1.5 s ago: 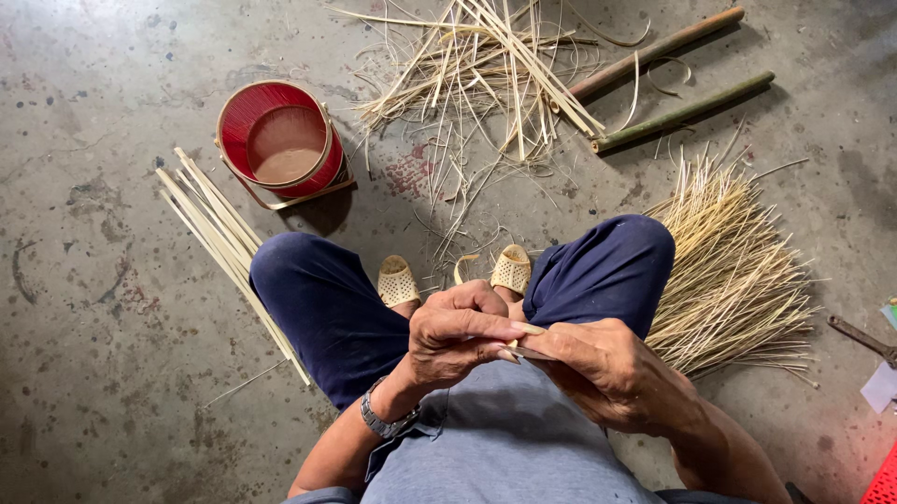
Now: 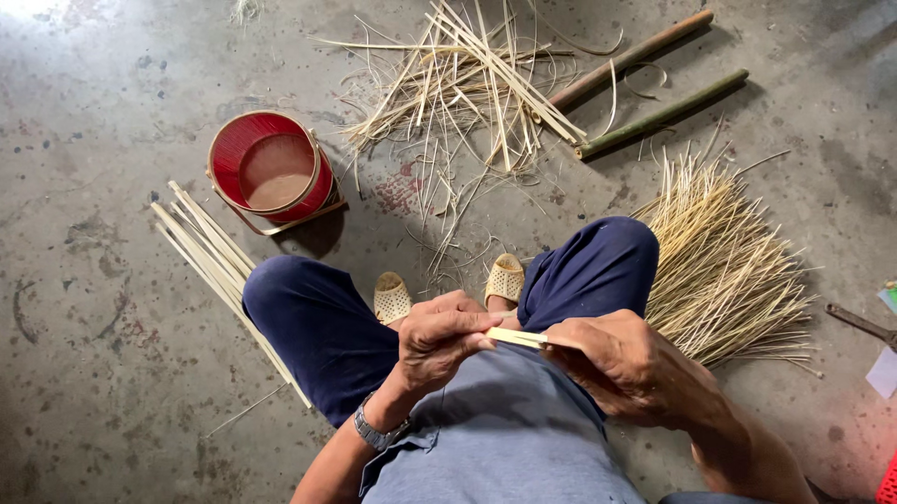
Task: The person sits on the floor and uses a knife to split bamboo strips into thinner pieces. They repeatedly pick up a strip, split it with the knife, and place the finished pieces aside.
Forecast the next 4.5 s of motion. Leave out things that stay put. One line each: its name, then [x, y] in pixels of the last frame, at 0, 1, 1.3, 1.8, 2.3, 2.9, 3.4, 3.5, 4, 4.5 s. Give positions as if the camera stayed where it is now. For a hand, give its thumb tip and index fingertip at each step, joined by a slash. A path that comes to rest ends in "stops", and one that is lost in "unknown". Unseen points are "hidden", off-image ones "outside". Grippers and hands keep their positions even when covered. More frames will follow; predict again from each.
knife with dark blade and wooden handle: [549, 349] [549, 319] [565, 301] [575, 297] [578, 292] [534, 296] [533, 294] [529, 293] [533, 280] [512, 288]
long pale bamboo strip: [513, 337] [549, 315] [535, 303] [558, 302] [565, 296] [604, 291] [655, 268] [653, 264] [671, 256] [669, 267]
left hand: [498, 349]/[500, 320] [512, 326]/[519, 298] [488, 320]/[500, 283] [485, 320]/[493, 301] [491, 325]/[495, 299] [514, 315]/[509, 298] [491, 315]/[493, 294] [496, 312]/[495, 298] [493, 317]/[492, 280] [497, 309]/[494, 297]
right hand: [551, 365]/[546, 344] [550, 340]/[526, 316] [558, 324]/[541, 309] [566, 316]/[558, 313] [570, 317]/[549, 298] [532, 323]/[513, 307] [533, 318]/[521, 313] [527, 317]/[511, 314] [532, 309]/[514, 297] [518, 317]/[498, 300]

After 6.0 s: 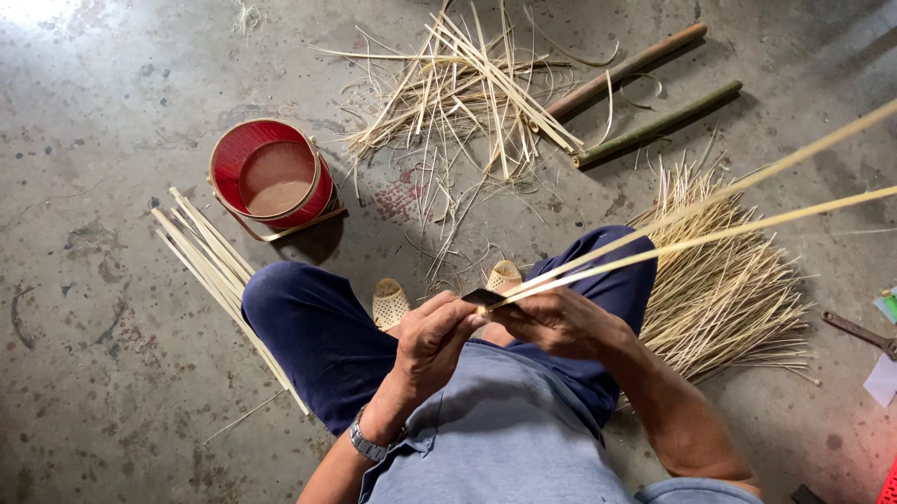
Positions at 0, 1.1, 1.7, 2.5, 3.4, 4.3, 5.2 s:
knife with dark blade and wooden handle: [499, 301] [506, 325] [490, 334] [519, 276] [553, 287] [600, 218] [588, 287]
long pale bamboo strip: [666, 249] [613, 228] [528, 197] [434, 130] [320, 36] [365, 143] [512, 283]
thin bamboo sliver: hidden [612, 168] [524, 166] [419, 124] [365, 139] [341, 96] hidden
left hand: [482, 317]/[483, 305] [500, 280]/[529, 257] [501, 234]/[518, 230] [448, 173]/[455, 165] [306, 47]/[317, 38] [363, 143]/[371, 127] [512, 303]/[510, 280]
right hand: [503, 324]/[488, 316] [508, 339]/[497, 336] [486, 352]/[486, 343] [483, 265]/[480, 263] [525, 291]/[521, 276] [580, 179]/[577, 165] [588, 287]/[560, 274]

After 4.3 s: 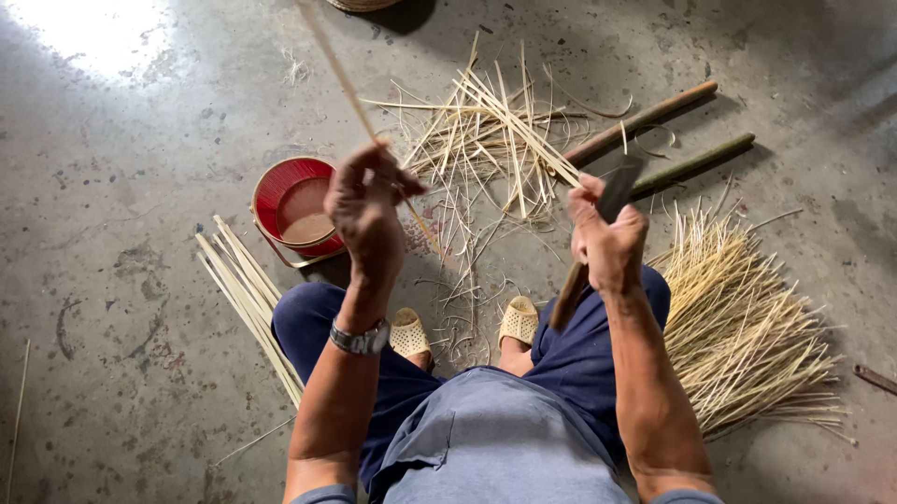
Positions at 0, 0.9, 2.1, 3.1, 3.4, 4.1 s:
knife with dark blade and wooden handle: [596, 235] [583, 293] [524, 372] [520, 408] [522, 404] [523, 391]
long pale bamboo strip: [385, 165] [513, 287] [514, 348] [505, 368] [511, 366] [514, 360]
left hand: [384, 165]/[391, 152] [513, 307]/[510, 283] [506, 379]/[505, 351] [499, 394]/[498, 370] [501, 391]/[500, 368] [503, 387]/[501, 363]
right hand: [576, 200]/[574, 188] [582, 292]/[558, 282] [537, 387]/[516, 362] [540, 416]/[516, 376] [539, 411]/[513, 377] [542, 401]/[514, 372]

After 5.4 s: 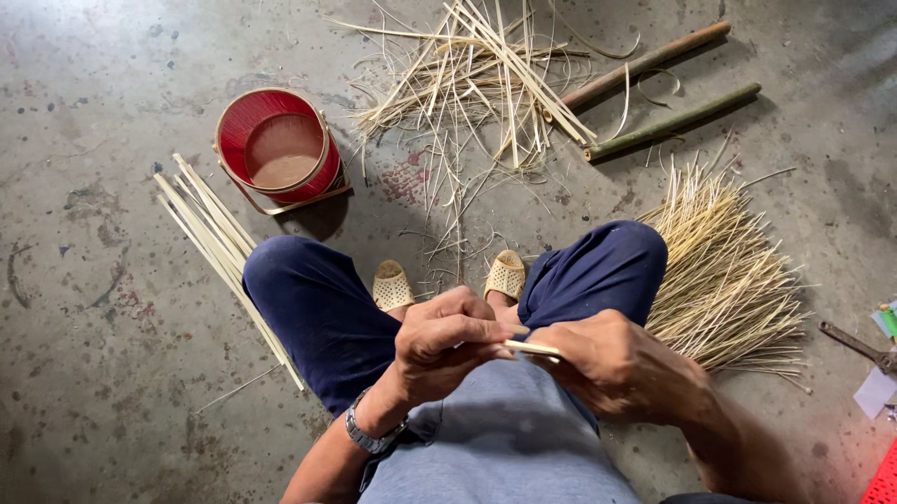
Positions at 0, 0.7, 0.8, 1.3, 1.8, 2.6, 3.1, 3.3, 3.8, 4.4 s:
knife with dark blade and wooden handle: [547, 358] [540, 334] [540, 329] [546, 319] [569, 314] [568, 318] [542, 321] [548, 311] [549, 317] [540, 303]
long pale bamboo strip: [524, 347] [537, 330] [540, 326] [567, 315] [624, 310] [644, 310] [661, 307] [661, 299] [677, 305] [687, 298]
left hand: [511, 357]/[506, 329] [516, 341]/[515, 317] [519, 337]/[521, 309] [493, 325]/[491, 310] [486, 326]/[489, 305] [486, 329]/[488, 310] [519, 334]/[521, 309] [508, 336]/[508, 296] [498, 330]/[494, 314] [498, 330]/[505, 305]
right hand: [541, 370]/[528, 348] [534, 357]/[516, 340] [536, 348]/[520, 333] [553, 342]/[536, 327] [573, 329]/[558, 322] [579, 334]/[561, 322] [533, 340]/[535, 335] [547, 325]/[548, 325] [548, 337]/[541, 331] [549, 332]/[528, 310]

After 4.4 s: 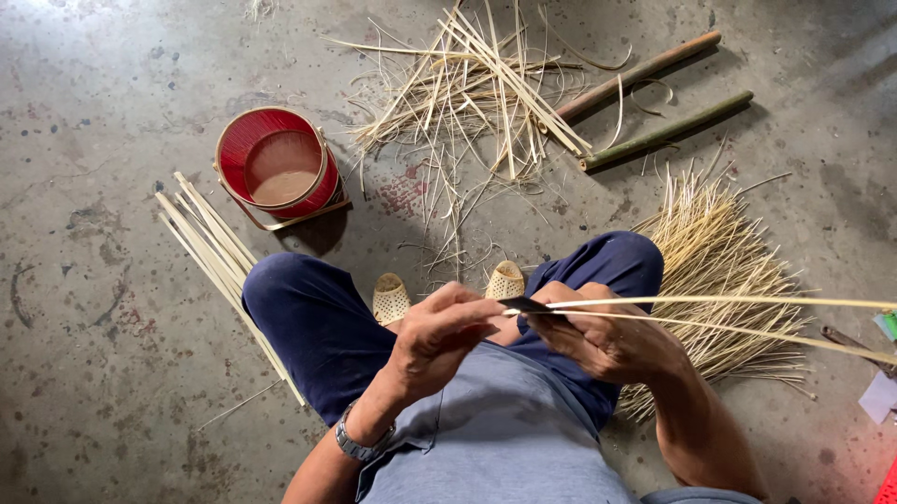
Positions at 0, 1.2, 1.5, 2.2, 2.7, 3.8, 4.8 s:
knife with dark blade and wooden handle: [535, 307] [571, 292] [546, 290] [513, 281] [548, 263] [721, 238] [690, 277]
long pale bamboo strip: [680, 300] [604, 154] [581, 128] [384, 205] [400, 146] [336, 135] [572, 163]
thin bamboo sliver: hidden hidden hidden [557, 113] [583, 154] [738, 182] hidden
left hand: [494, 334]/[500, 309] [499, 304]/[498, 296] [488, 305]/[493, 296] [425, 285]/[432, 282] [418, 289]/[430, 293] [380, 286]/[389, 276] [481, 312]/[487, 301]
right hand: [545, 336]/[524, 314] [542, 278]/[533, 263] [510, 272]/[505, 268] [480, 254]/[477, 256] [525, 229]/[522, 230] [727, 177]/[722, 194] [695, 238]/[669, 216]

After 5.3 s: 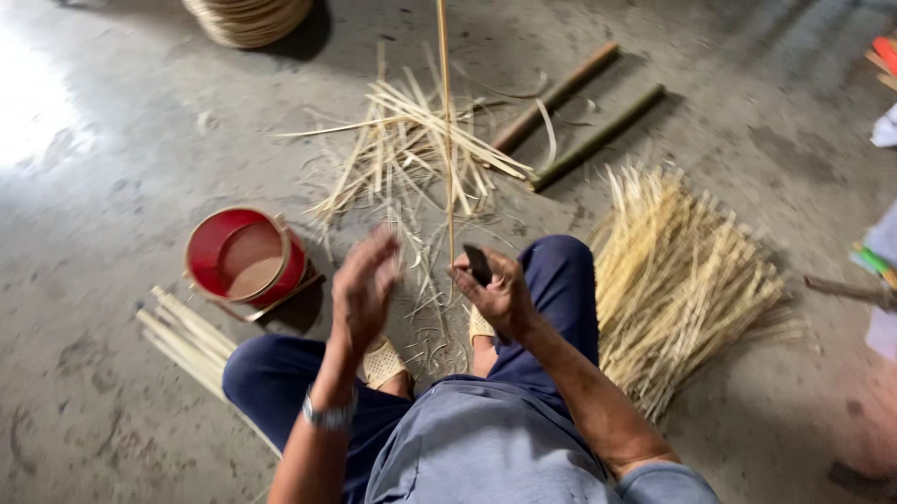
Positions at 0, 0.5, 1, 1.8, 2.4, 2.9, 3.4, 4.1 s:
knife with dark blade and wooden handle: [484, 273] [492, 313] [481, 342] [467, 372] [469, 378] stops
long pale bamboo strip: [447, 126] [340, 181] [443, 337] [444, 360] stops
left hand: [403, 265]/[390, 228] [341, 204]/[336, 169] [446, 367]/[434, 337] [443, 382]/[431, 359] stops
right hand: [452, 273]/[455, 269] [470, 269]/[456, 271] [489, 355]/[469, 335] [481, 387]/[459, 368] [482, 393]/[453, 371] [478, 392]/[456, 373] [480, 389]/[454, 369] [489, 393]/[447, 364]

